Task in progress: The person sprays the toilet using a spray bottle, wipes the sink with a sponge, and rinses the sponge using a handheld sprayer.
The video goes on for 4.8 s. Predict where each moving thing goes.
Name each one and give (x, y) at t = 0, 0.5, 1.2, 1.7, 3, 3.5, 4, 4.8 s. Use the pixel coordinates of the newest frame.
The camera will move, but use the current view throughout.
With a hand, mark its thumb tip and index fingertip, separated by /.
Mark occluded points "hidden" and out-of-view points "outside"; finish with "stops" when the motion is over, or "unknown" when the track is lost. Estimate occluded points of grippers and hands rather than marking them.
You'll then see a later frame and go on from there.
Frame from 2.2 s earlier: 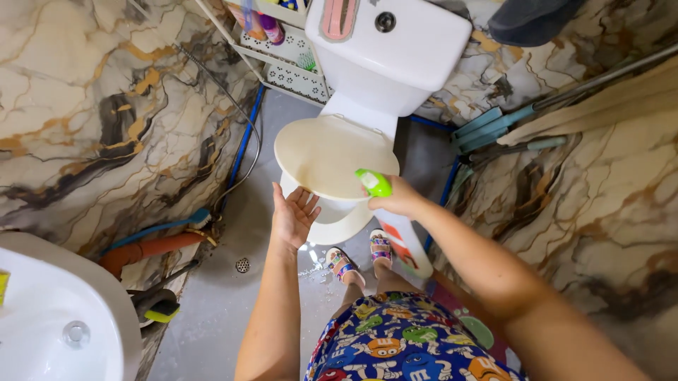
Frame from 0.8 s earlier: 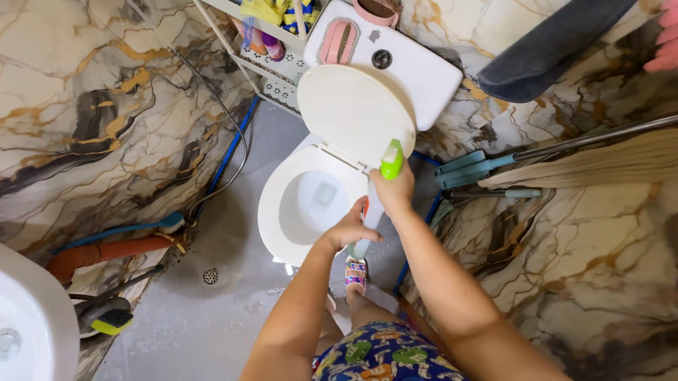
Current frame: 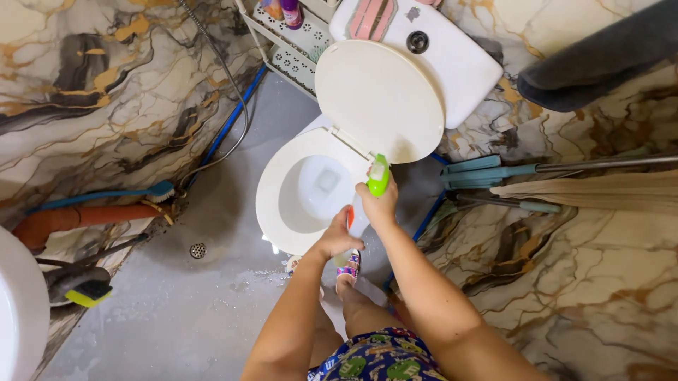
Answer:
white spray bottle with green trigger: (362, 210) (353, 222) (309, 251) (295, 296) (384, 295) (389, 268) (423, 222) (347, 154)
cream toilet seat ring: (314, 192) (314, 192) (314, 192) (314, 192) (317, 198) (317, 203) (357, 112) (388, 106)
left hand: (360, 247)/(346, 207) (357, 257)/(341, 226) (322, 288)/(297, 254) (313, 331)/(285, 295) (281, 250)/(288, 256) (272, 253)/(284, 254) (387, 74)/(380, 83) (356, 198)/(343, 154)
right hand: (361, 185)/(370, 172) (349, 198)/(355, 190) (296, 230)/(298, 221) (277, 271)/(279, 258) (365, 268)/(364, 255) (379, 245)/(383, 233) (411, 200)/(433, 173) (337, 113)/(352, 100)

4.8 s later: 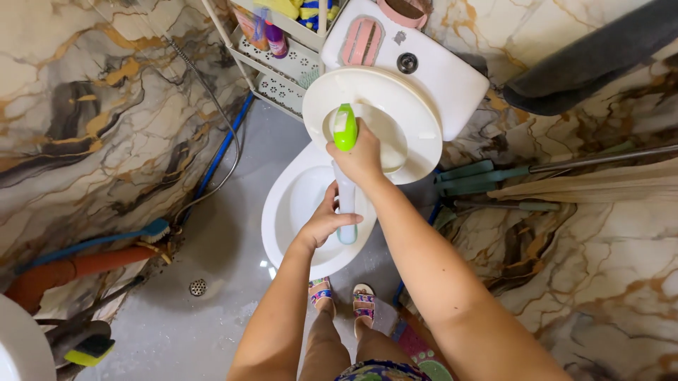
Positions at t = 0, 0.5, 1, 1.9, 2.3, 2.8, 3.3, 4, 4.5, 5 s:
white spray bottle with green trigger: (345, 180) (399, 214) (376, 231) (327, 207) (360, 218) (397, 270) (408, 307) (346, 339) (328, 293) (368, 311)
left hand: (359, 220)/(341, 180) (389, 249)/(384, 207) (366, 268)/(358, 232) (332, 247)/(313, 200) (353, 257)/(343, 210) (373, 294)/(350, 253) (361, 315)/(343, 286) (327, 363)/(308, 345) (324, 363)/(306, 345) (328, 352)/(311, 334)
right hand: (333, 143)/(345, 130) (410, 183)/(420, 173) (383, 208)/(387, 201) (327, 181)/(336, 163) (363, 190)/(374, 174) (382, 238)/(386, 225) (384, 283)/(383, 260) (316, 337)/(307, 318) (310, 271)/(310, 256) (336, 296)/(337, 280)

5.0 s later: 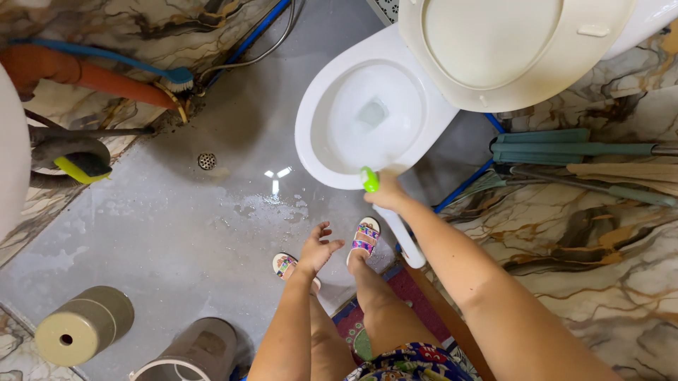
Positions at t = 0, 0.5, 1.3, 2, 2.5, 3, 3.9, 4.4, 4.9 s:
white spray bottle with green trigger: (394, 222) (421, 220) (377, 244) (288, 239) (259, 185) (250, 130) (269, 87) (241, 131) (254, 175)
left hand: (342, 243)/(326, 223) (358, 250)/(345, 225) (371, 264)/(356, 222) (251, 276)/(246, 243) (198, 260)/(193, 236) (242, 198)/(224, 173) (242, 121)/(242, 107) (224, 172)/(220, 157) (228, 217)/(229, 195)
right hand: (367, 195)/(372, 182) (440, 192)/(446, 176) (390, 217)/(390, 206) (252, 218)/(262, 199) (250, 143)/(262, 136) (248, 73)/(267, 82) (281, 41)/(308, 55) (246, 85)/(270, 94) (268, 130)/(274, 129)

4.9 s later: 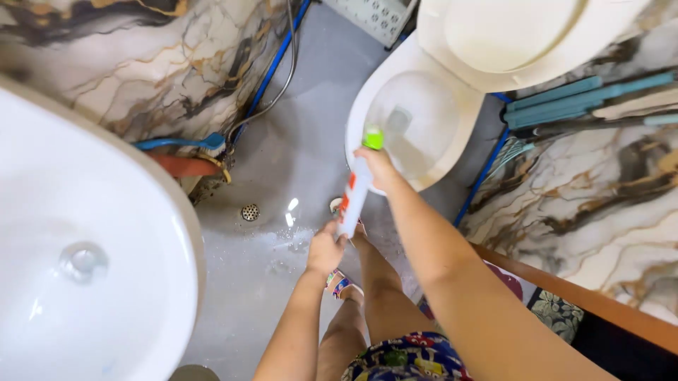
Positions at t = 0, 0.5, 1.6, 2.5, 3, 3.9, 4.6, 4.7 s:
white spray bottle with green trigger: (357, 190) (430, 220) (399, 224) outside outside outside stops
left hand: (344, 233)/(337, 215) (350, 264)/(344, 248) (345, 255)/(338, 241) outside outside outside outside outside
right hand: (354, 151)/(356, 150) (432, 189)/(434, 182) (416, 188)/(418, 185) outside outside outside outside outside

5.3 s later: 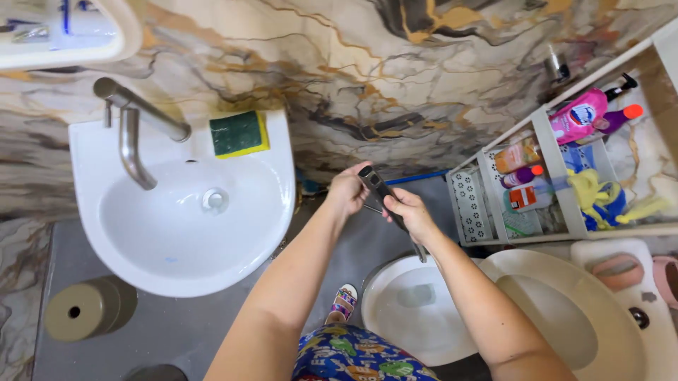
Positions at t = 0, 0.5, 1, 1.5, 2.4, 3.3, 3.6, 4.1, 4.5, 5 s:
dark metal handheld sprayer: (386, 199) (411, 192) (445, 124) (266, 248) (565, 92) (599, 50) (580, 65) hidden hidden hidden
yellow and green sponge: (238, 134) (238, 134) (238, 134) (238, 134) (238, 134) (238, 134) (238, 134) (174, 162) (210, 260) (200, 221)
left hand: (364, 176)/(369, 161) (377, 191)/(379, 194) (367, 186)/(369, 177) (336, 258)/(340, 254) (399, 174)/(399, 165) (411, 174)/(414, 164) (285, 210)/(288, 199) (117, 269)/(117, 254) (129, 244)/(115, 220) (141, 235)/(118, 205)
right hand: (386, 198)/(380, 199) (412, 195)/(409, 191) (432, 140)/(436, 129) (284, 271)/(290, 257) (540, 98)/(557, 87) (572, 57)/(584, 52) (455, 103)/(466, 94) (231, 151)/(221, 145) (240, 232)/(259, 217) (231, 222)/(237, 204)

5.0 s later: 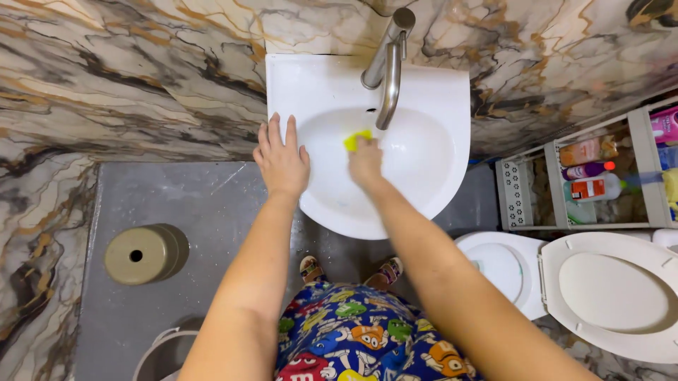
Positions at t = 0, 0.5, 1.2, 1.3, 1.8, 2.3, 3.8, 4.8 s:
yellow and green sponge: (359, 142) (351, 132) (367, 196) (379, 197) (333, 185) (321, 177) (331, 102) (322, 169)
left hand: (302, 149)/(290, 116) (293, 142)/(284, 113) (289, 134)/(269, 114) (289, 134)/(269, 114) (290, 133)/(274, 115) (289, 131)/(275, 114) (295, 133)/(284, 115) (287, 131)/(272, 114)
right hand: (351, 155)/(357, 138) (345, 141)/(347, 137) (369, 196)/(352, 196) (378, 200)/(362, 199) (341, 195)/(338, 184) (326, 191)/(327, 181) (344, 115)/(344, 100) (336, 175)/(331, 170)

